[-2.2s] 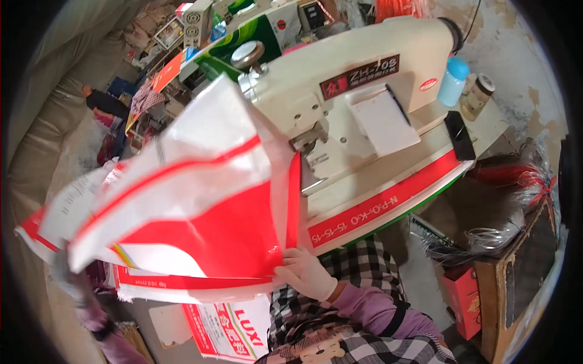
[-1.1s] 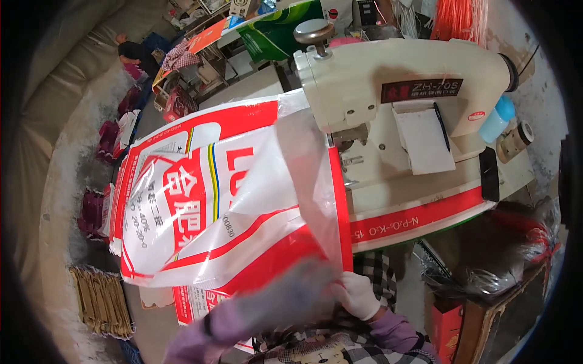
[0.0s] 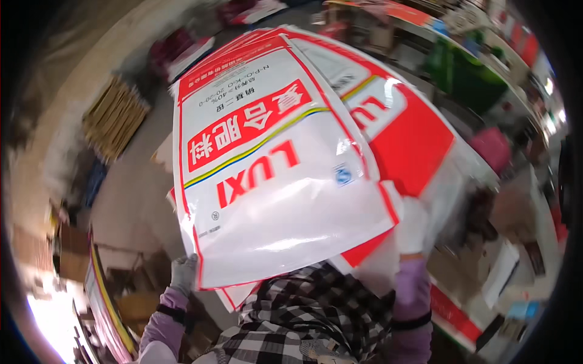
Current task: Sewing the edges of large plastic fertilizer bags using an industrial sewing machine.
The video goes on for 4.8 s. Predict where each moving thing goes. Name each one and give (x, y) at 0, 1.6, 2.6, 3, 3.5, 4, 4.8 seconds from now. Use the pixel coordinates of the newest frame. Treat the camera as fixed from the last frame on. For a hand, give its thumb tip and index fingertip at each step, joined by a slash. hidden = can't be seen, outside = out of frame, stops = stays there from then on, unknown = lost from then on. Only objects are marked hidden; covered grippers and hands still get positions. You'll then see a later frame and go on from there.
red and white LUXI fertilizer bag: (269, 164) (222, 215) stops
red and white LUXI fertilizer bag: (387, 123) (333, 115) (343, 131) (362, 139) (356, 136) (333, 121) (305, 135)
left hand: (191, 258)/(194, 261) (389, 231)/(387, 229) (374, 234)/(381, 232) (370, 228)/(378, 222) (361, 223)/(352, 231) (373, 251)/(373, 246) (221, 259)/(220, 250)
right hand: (394, 210)/(395, 200) (411, 239)/(402, 235) (383, 233)/(380, 235) (372, 243)/(381, 245) (344, 261)/(348, 261) (351, 212)/(353, 204) (436, 232)/(452, 224)

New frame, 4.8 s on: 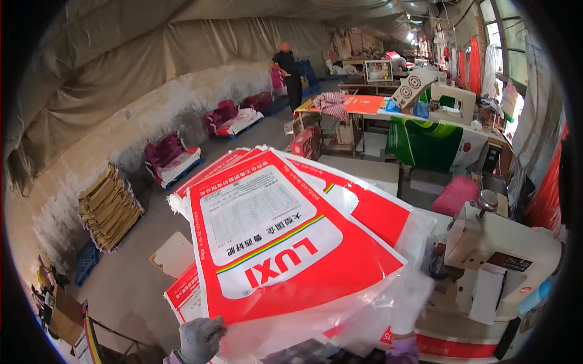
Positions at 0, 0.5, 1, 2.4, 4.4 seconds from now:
red and white LUXI fertilizer bag: (278, 241) (278, 250) (344, 274) (360, 257) (349, 251)
left hand: (224, 330)/(222, 324) (208, 343)/(210, 325) (383, 202)/(393, 196) (346, 355)/(344, 350) outside/(361, 363)
right hand: (402, 289)/(415, 278) (389, 279)/(390, 270) (368, 361)/(377, 350) (368, 310)/(395, 307) (370, 363)/(371, 355)

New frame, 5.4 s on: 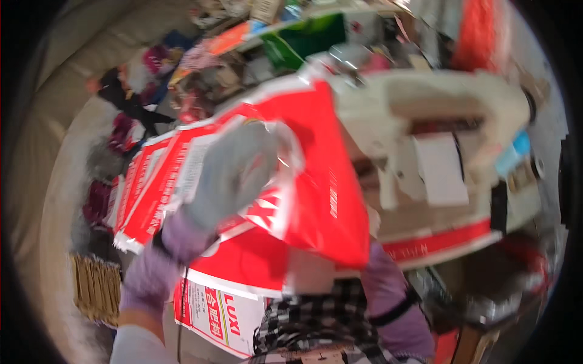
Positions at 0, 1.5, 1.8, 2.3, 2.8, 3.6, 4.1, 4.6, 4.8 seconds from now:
red and white LUXI fertilizer bag: (269, 182) (224, 240) (233, 253) (229, 255) (247, 232) (181, 236) (195, 325) (206, 315) (196, 311)
left hand: (272, 179)/(274, 150) (300, 194)/(296, 180) (325, 206)/(330, 183) (342, 212)/(336, 183) (196, 288)/(198, 273) (194, 328)/(201, 324) outside outside (228, 323)/(224, 318)
right hand: (327, 205)/(339, 200) (317, 336)/(316, 330) (317, 354)/(316, 344) (317, 356)/(322, 348) (338, 299)/(339, 293) (281, 217)/(280, 191) (272, 286)/(265, 278) (292, 288)/(287, 278) (273, 303)/(269, 294)

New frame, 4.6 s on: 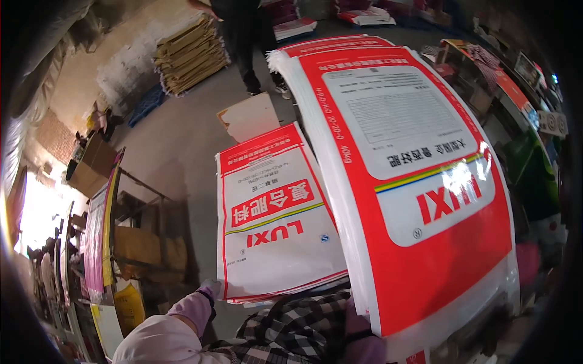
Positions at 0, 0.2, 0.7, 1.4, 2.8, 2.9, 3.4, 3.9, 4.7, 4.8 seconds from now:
red and white LUXI fertilizer bag: (271, 214) (307, 300) stops
red and white LUXI fertilizer bag: (424, 173) (424, 173) (430, 188) (438, 191) (409, 204) (404, 202) (407, 198) (370, 162) (410, 295) (413, 286)
left hand: (223, 283)/(220, 285) (287, 259)/(293, 253) (413, 325)/(417, 314) (436, 305)/(437, 306) (261, 297)/(284, 295) (249, 285)/(274, 283) (263, 274)/(262, 267) (436, 55)/(448, 58) (479, 310)/(482, 308) (483, 307)/(489, 303)
right hand: (349, 298)/(356, 286) (330, 291)/(336, 279) (445, 352)/(442, 348) (420, 335)/(416, 338) (463, 293)/(462, 292) (461, 302)/(469, 303) (469, 302)/(471, 297) (352, 348)/(362, 337) outside outside

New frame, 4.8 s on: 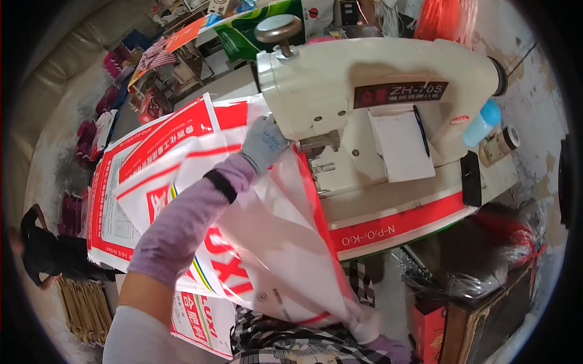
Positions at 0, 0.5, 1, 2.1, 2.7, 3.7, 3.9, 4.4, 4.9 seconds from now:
red and white LUXI fertilizer bag: (246, 232) (215, 134) (196, 224) (211, 201) (191, 243) (204, 201) (223, 182) (179, 148) (190, 221)
left hand: (297, 149)/(298, 139) (242, 151)/(246, 140) (283, 290)/(285, 284) (313, 326)/(304, 312) (288, 304)/(284, 285) (301, 349)/(325, 341) (146, 171)/(146, 114) (31, 111)/(34, 101) (344, 300)/(364, 279)
right hand: (350, 315)/(346, 302) (311, 202)/(309, 187) (304, 231)/(297, 214) (320, 199)/(325, 175) (307, 301)/(303, 288) (307, 191)/(309, 183) (315, 207)/(325, 179) (287, 271)/(283, 256) (289, 305)/(288, 303)

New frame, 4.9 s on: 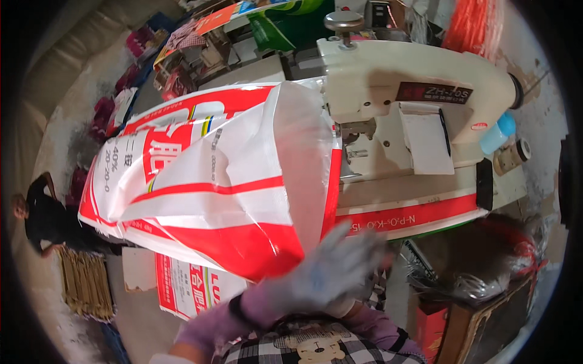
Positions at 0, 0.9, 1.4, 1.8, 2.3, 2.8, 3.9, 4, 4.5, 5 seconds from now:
red and white LUXI fertilizer bag: (219, 187) (225, 164) (159, 183) (132, 277) (177, 301) (176, 293) stops
red and white LUXI fertilizer bag: (210, 105) (210, 105) (210, 105) (210, 105) (210, 105) (210, 105) (178, 178) stops
left hand: (359, 278)/(379, 257) (143, 240)/(129, 215) (129, 243)/(138, 239) (196, 360)/(200, 361) outside (223, 325)/(215, 325) (254, 215)/(257, 213) (253, 217)/(255, 215) (248, 223)/(250, 223) (237, 228)/(238, 236)
right hand: (303, 284)/(301, 283) (315, 267)/(314, 258) (243, 268)/(240, 256) (200, 260)/(204, 259) (264, 258)/(259, 251) (264, 270)/(257, 263) (257, 214)/(267, 220) (258, 217)/(267, 228) (251, 241)/(257, 230) (250, 257)/(247, 252)

